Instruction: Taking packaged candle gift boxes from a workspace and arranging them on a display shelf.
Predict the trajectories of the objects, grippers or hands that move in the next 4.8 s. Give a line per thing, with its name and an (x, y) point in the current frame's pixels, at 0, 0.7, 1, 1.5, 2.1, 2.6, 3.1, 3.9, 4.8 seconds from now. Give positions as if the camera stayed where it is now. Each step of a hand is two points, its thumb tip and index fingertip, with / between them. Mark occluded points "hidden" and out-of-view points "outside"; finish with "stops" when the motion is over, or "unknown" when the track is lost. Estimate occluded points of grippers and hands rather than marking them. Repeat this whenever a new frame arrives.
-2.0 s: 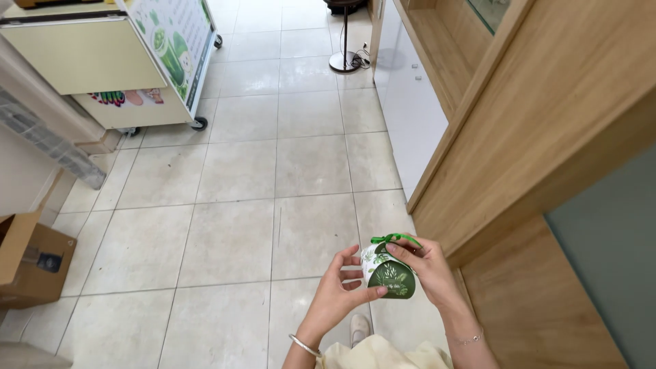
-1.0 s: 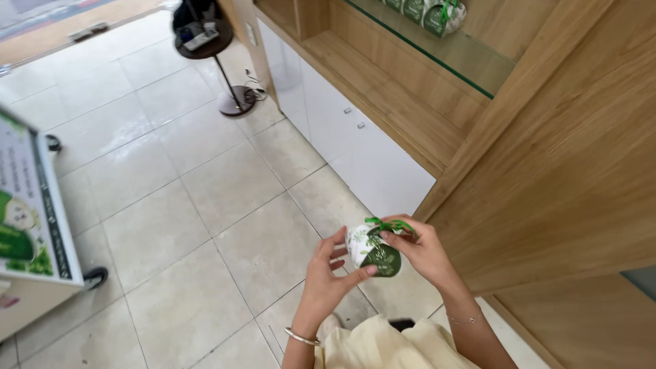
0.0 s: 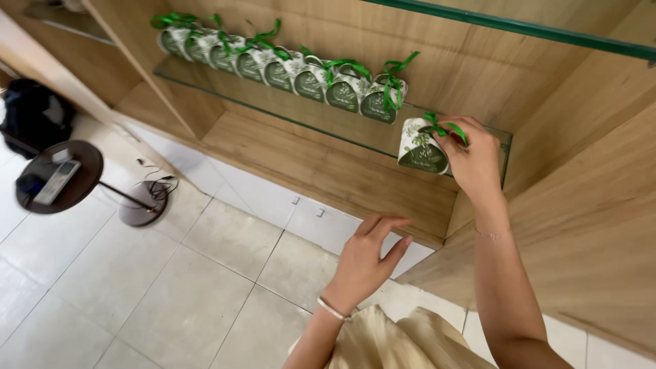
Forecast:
green and white gift box with ribbon: (424, 147) (424, 110) (427, 107) (432, 108) (432, 108) hidden hidden hidden hidden
left hand: (408, 239)/(406, 222) (408, 165)/(415, 138) (410, 160)/(416, 129) (401, 191)/(412, 179) (493, 348)/(505, 349) outside outside outside unknown
right hand: (439, 134)/(441, 122) (431, 97)/(436, 86) (427, 95)/(443, 77) (429, 193)/(453, 188) outside outside outside outside unknown

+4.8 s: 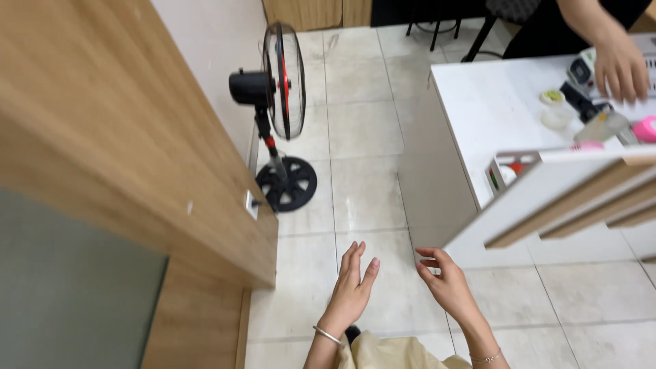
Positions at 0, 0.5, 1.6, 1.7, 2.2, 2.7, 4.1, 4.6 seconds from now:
left hand: (376, 261)/(361, 244) (349, 121)/(320, 118) outside outside outside outside outside outside
right hand: (418, 265)/(418, 251) (386, 130)/(403, 117) outside outside outside outside outside outside

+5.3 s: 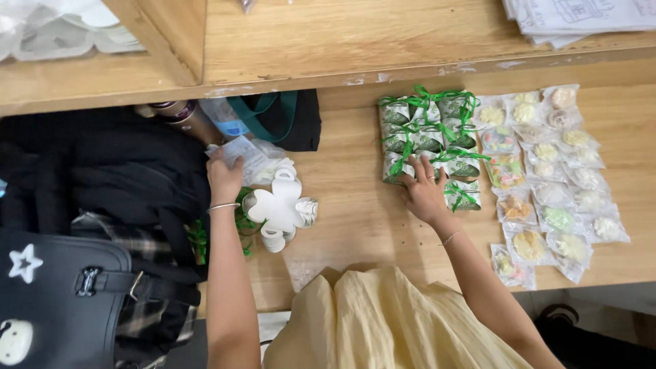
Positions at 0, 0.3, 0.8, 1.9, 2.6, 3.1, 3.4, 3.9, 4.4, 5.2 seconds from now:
green and white gift box with ribbon: (398, 167) (397, 169) (387, 188) outside outside outside outside outside outside outside
small clear plastic packet: (237, 155) (227, 159) (225, 166) hidden hidden hidden hidden hidden hidden hidden
left hand: (241, 155)/(225, 146) (271, 175)/(236, 149) (338, 232)/(327, 206) outside outside outside outside outside outside outside
right hand: (401, 192)/(399, 178) (400, 190)/(402, 176) (394, 201)/(393, 199) outside outside outside outside outside outside outside

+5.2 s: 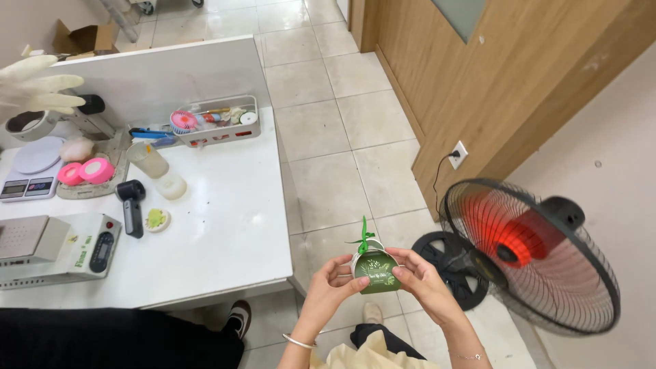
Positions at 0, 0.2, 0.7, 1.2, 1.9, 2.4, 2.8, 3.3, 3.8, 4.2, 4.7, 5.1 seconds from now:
green and white gift box with ribbon: (374, 268) (386, 206) (369, 126) (341, 41) outside outside outside outside outside outside outside outside
left hand: (365, 279)/(353, 255) (379, 211)/(362, 196) (357, 115)/(349, 118) (328, 24)/(324, 31) outside outside outside outside outside outside outside outside
right hand: (395, 268)/(385, 252) (405, 199)/(395, 189) (382, 113)/(377, 112) (349, 27)/(347, 29) outside outside outside outside outside outside outside outside

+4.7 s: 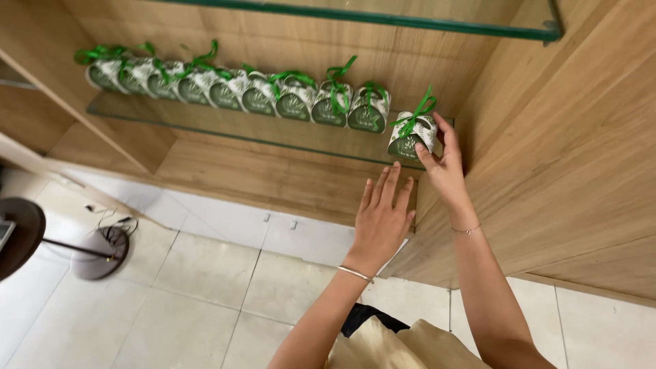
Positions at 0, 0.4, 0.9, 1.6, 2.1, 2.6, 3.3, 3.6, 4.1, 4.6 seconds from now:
green and white gift box with ribbon: (413, 136) (405, 118) (412, 118) (412, 118) hidden hidden hidden hidden hidden hidden
left hand: (412, 212)/(408, 179) (428, 189)/(411, 161) (402, 211)/(406, 175) (433, 333)/(446, 324) outside outside outside outside outside outside
right hand: (416, 145)/(434, 115) (411, 122)/(424, 94) (404, 157)/(420, 138) (462, 357)/(480, 355) outside outside outside outside outside outside

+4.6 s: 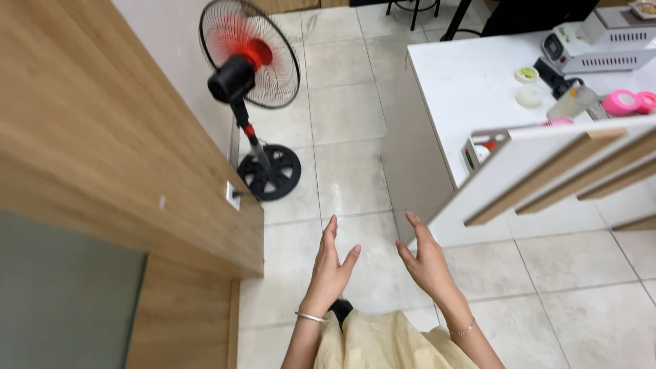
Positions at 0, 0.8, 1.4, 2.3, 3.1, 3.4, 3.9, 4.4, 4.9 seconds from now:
left hand: (359, 250)/(333, 219) (320, 73)/(315, 74) outside outside outside outside outside outside outside
right hand: (397, 243)/(409, 215) (355, 80)/(367, 65) outside outside outside outside outside outside outside

